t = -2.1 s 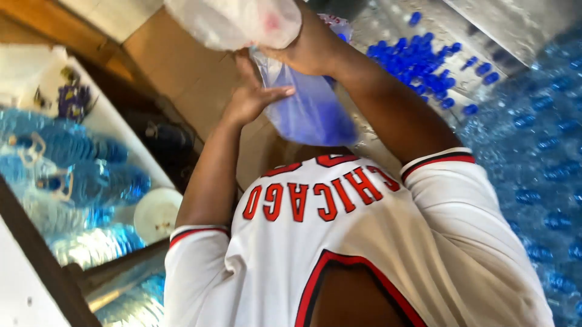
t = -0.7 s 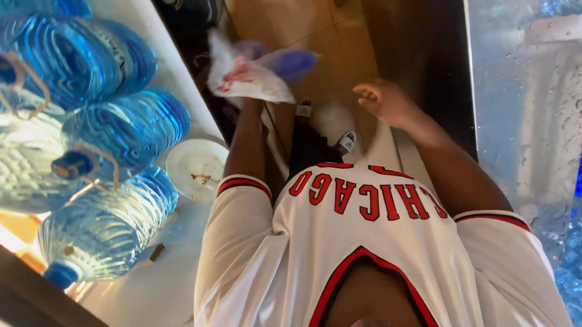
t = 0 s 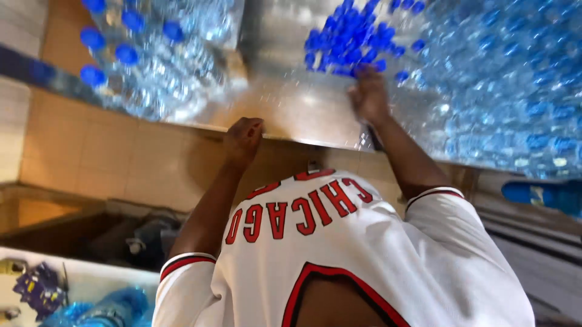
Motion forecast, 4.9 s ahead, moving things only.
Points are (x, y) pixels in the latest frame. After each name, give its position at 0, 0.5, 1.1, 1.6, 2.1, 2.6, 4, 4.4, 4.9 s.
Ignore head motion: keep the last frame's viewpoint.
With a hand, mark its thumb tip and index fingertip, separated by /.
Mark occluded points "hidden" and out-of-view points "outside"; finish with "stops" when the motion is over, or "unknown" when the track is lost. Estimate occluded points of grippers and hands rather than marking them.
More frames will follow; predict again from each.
pile of blue bottle caps: (350, 41) (348, 36) (368, 35) (390, 8) stops
small clear water bottle: hidden hidden hidden hidden (497, 107) (380, 69) (242, 50) (230, 24) (227, 27)
left hand: (263, 127)/(262, 125) (286, 87)/(287, 83) (271, 103)/(273, 97) (315, 72)/(317, 69) (319, 65)/(319, 64) (307, 45)/(317, 57) (245, 80)/(218, 58) (240, 50)/(210, 41) (236, 70)/(218, 68)
right hand: (349, 88)/(352, 73) (300, 64)/(297, 50) (300, 22)/(306, 2) (427, 34)/(437, 36) (524, 93)/(527, 100) (424, 62)/(424, 61) (262, 5)/(275, 25) outside (317, 35)/(318, 23)

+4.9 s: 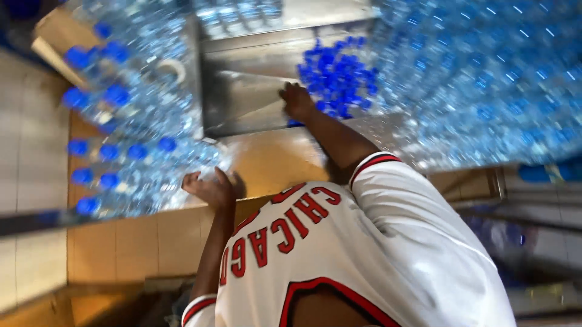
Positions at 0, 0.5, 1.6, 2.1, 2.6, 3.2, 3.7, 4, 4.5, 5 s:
small clear water bottle: hidden (407, 76) (280, 144) (251, 145) (245, 150) (196, 177) (170, 175) stops
left hand: (215, 169)/(200, 174) (275, 136)/(272, 130) (244, 155)/(252, 147) (206, 166)/(214, 165) (201, 167)/(213, 167) (215, 188)/(181, 184) (212, 168)/(186, 174) (210, 171)/(179, 189) (282, 140)/(269, 137) (347, 123)/(336, 116)
right hand: (285, 104)/(284, 93) (407, 49)/(419, 38) (304, 101)/(294, 107) (272, 104)/(255, 102) (269, 113)/(274, 115) (181, 173)/(195, 160) (308, 85)/(302, 85) (312, 110)/(314, 105) (437, 87)/(443, 74) (452, 116)/(457, 111)

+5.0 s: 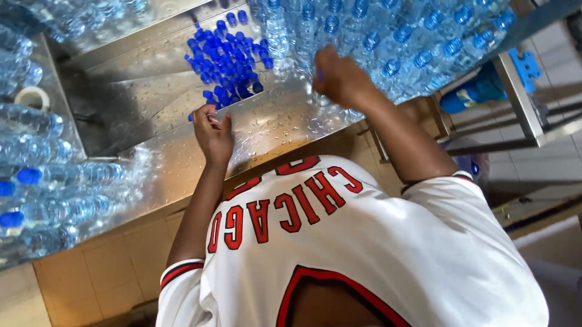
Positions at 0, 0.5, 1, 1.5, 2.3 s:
small clear water bottle: (326, 84) (227, 122) (167, 163) (109, 209) (61, 221)
left hand: (227, 112)/(215, 108) (191, 133)/(194, 134) (128, 185)/(141, 186) (69, 241)/(84, 241) (110, 212)/(80, 221)
right hand: (314, 81)/(318, 74) (243, 65)/(240, 80) (171, 122)/(174, 115) (112, 164)/(142, 164) (75, 228)/(85, 214)

